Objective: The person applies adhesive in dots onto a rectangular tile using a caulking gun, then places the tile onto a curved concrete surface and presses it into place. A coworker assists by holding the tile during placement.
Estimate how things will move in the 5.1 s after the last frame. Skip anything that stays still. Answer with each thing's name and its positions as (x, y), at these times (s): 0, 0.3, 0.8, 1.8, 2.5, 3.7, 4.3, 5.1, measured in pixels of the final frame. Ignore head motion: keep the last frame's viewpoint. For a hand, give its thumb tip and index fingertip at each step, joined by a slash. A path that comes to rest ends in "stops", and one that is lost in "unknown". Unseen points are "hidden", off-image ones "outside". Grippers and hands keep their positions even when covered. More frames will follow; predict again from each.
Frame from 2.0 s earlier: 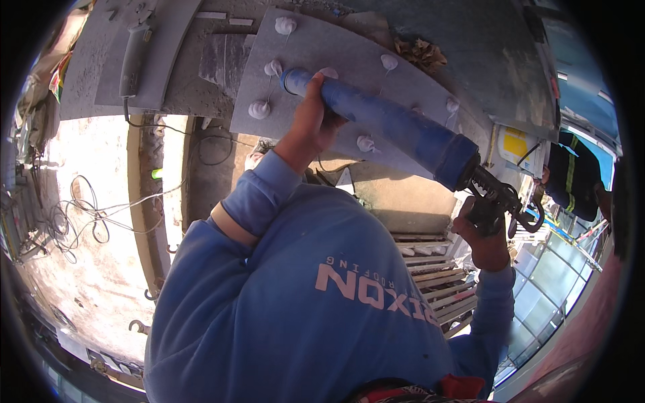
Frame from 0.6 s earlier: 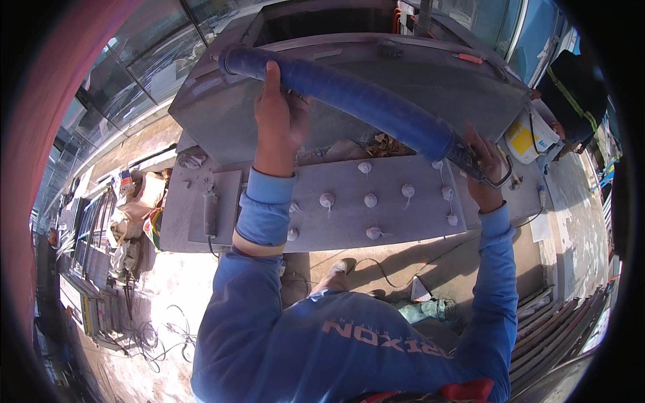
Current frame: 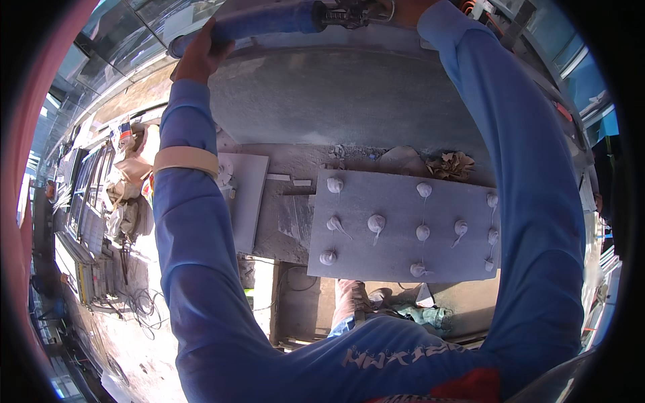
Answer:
blue caulking gun: (282, 18) (310, 22) (335, 32) stops
left hand: (213, 20)/(219, 23) (227, 24)/(221, 40) (201, 134)/(206, 126) (350, 327)/(351, 323) (359, 333)/(356, 331) (280, 214)/(281, 220) (278, 261)/(297, 260) (287, 201)/(298, 208)
right hand: (373, 13)/(372, 1) (380, 8)/(376, 3) (514, 121)/(510, 93) (389, 356)/(388, 350) (412, 362)/(410, 361) (460, 277)/(456, 269) (466, 278)/(460, 271) (472, 287)/(470, 279)

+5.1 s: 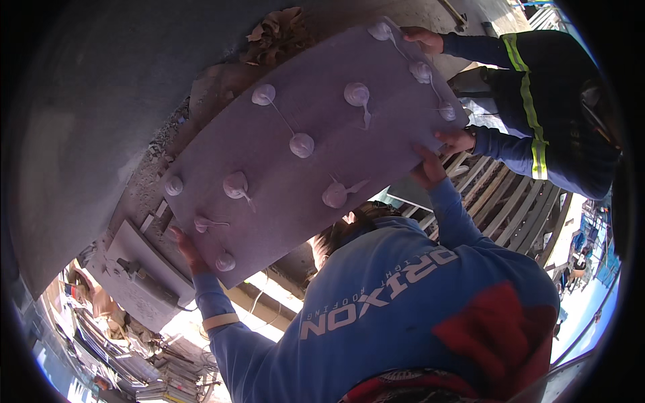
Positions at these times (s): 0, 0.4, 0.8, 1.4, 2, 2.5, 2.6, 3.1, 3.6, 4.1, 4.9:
large rectangular grey tile: (300, 146) (328, 139) (399, 155) (435, 183) (422, 171) (375, 137) (367, 130) (346, 98) (331, 93) (330, 81) (321, 87)
left hand: (172, 229)/(188, 216) (178, 234)/(187, 224) (234, 259)/(233, 232) (352, 236)/(346, 221) (348, 210)/(351, 204) (308, 170)/(313, 169) (300, 163)/(306, 163) (283, 127)/(287, 125) (280, 107)/(284, 103) (271, 98)/(276, 97) (267, 98)/(270, 98)
right hand: (416, 144)/(408, 133) (429, 136)/(417, 125) (470, 155)/(460, 141) (493, 174)/(482, 165) (453, 198)/(437, 187) (391, 170)/(383, 162) (383, 163)/(375, 155) (362, 129)/(353, 124) (365, 110)/(358, 105) (357, 105)/(352, 102) (354, 103)/(348, 100)

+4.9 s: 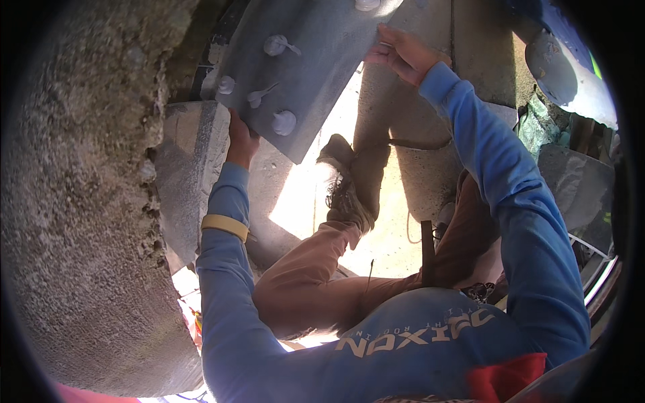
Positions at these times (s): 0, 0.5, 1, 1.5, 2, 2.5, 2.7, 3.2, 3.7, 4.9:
large rectangular grey tile: (307, 35) (295, 42) (314, 1) outside outside outside outside (321, 1) (315, 3) outside
left hand: (229, 107)/(246, 100) (226, 99)/(239, 90) (223, 101)/(236, 91) (215, 108)/(224, 100) (214, 114)/(224, 108) (221, 105)/(236, 95) (223, 110)/(238, 97) (226, 110)/(241, 100) (223, 112)/(239, 102) (166, 145)/(164, 159)
right hand: (382, 27)/(369, 29) (375, 25)/(365, 22) (367, 35)/(357, 23) (337, 18)/(332, 9) (325, 4)/(325, 16) (351, 13)/(347, 21) (356, 31)/(353, 36) (369, 44)/(364, 44) (360, 43)/(361, 33) outside

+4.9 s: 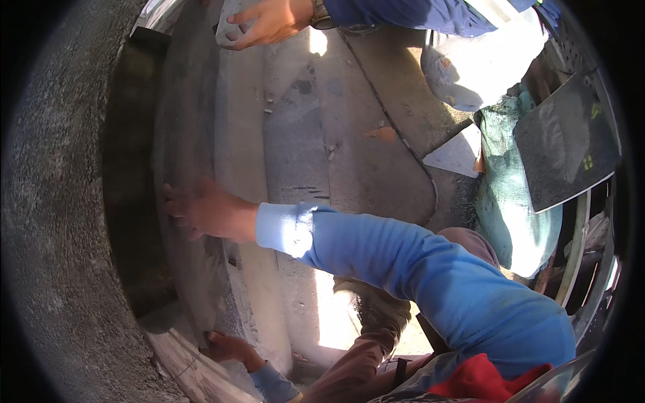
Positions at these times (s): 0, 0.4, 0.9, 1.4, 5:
large rectangular grey tile: (190, 161) (187, 161) (177, 165) (170, 169) (185, 265)
left hand: (204, 327)/(208, 334) (196, 329)/(203, 341) (180, 331)/(188, 338) (161, 320)/(160, 328) (154, 298)/(150, 300)
right hand: (174, 210)/(163, 189) (173, 224)/(162, 192) (186, 203)/(186, 185) (195, 145)/(201, 138) (244, 236)/(226, 214)

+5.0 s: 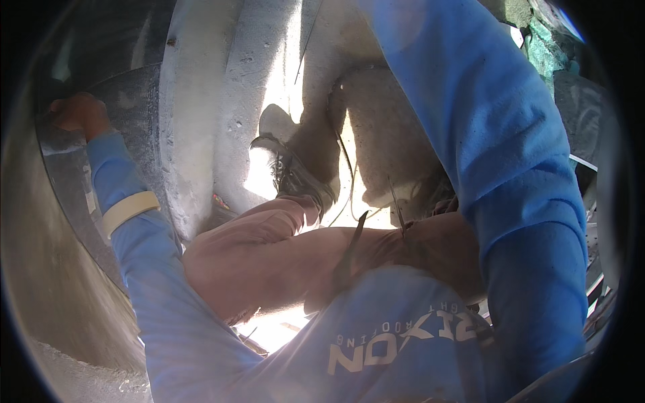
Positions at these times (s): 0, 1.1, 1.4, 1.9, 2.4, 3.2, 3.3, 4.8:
large rectangular grey tile: (106, 25) (109, 2) (107, 4) (104, 6) (101, 14) (104, 18) (96, 29) (106, 14)
left hand: (62, 96)/(60, 103) (49, 120)/(48, 121) (44, 119)/(48, 107) (44, 122)/(47, 109) (46, 125)/(50, 111) (43, 114)/(52, 119) (42, 112)/(53, 120) (41, 118)/(49, 124)
right hand: outside (172, 53)/(175, 46) (178, 47)/(177, 48) (172, 42)/(172, 44) (169, 39)/(169, 42) (157, 36)/(161, 29) (157, 34)/(161, 23) outside

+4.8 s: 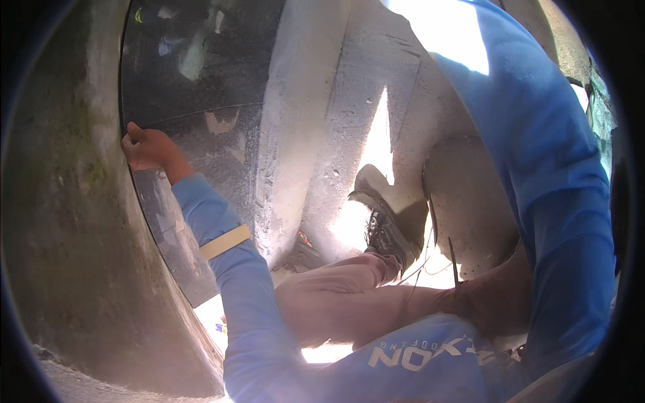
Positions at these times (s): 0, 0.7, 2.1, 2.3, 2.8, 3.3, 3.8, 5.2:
large rectangular grey tile: (200, 45) outside outside outside outside outside (202, 10) (204, 54)
left hand: (131, 136)/(140, 142) (140, 122)/(145, 134) (157, 154)/(140, 150) (151, 151)/(147, 160) (165, 123)/(163, 156) (144, 113)/(167, 153) (127, 138)/(153, 174) (147, 114)/(155, 130)
right hand: (297, 8)/outside outside (538, 89)/(543, 61) (541, 89)/(546, 60) (540, 43)/(549, 32) (540, 31)/(551, 27) unknown

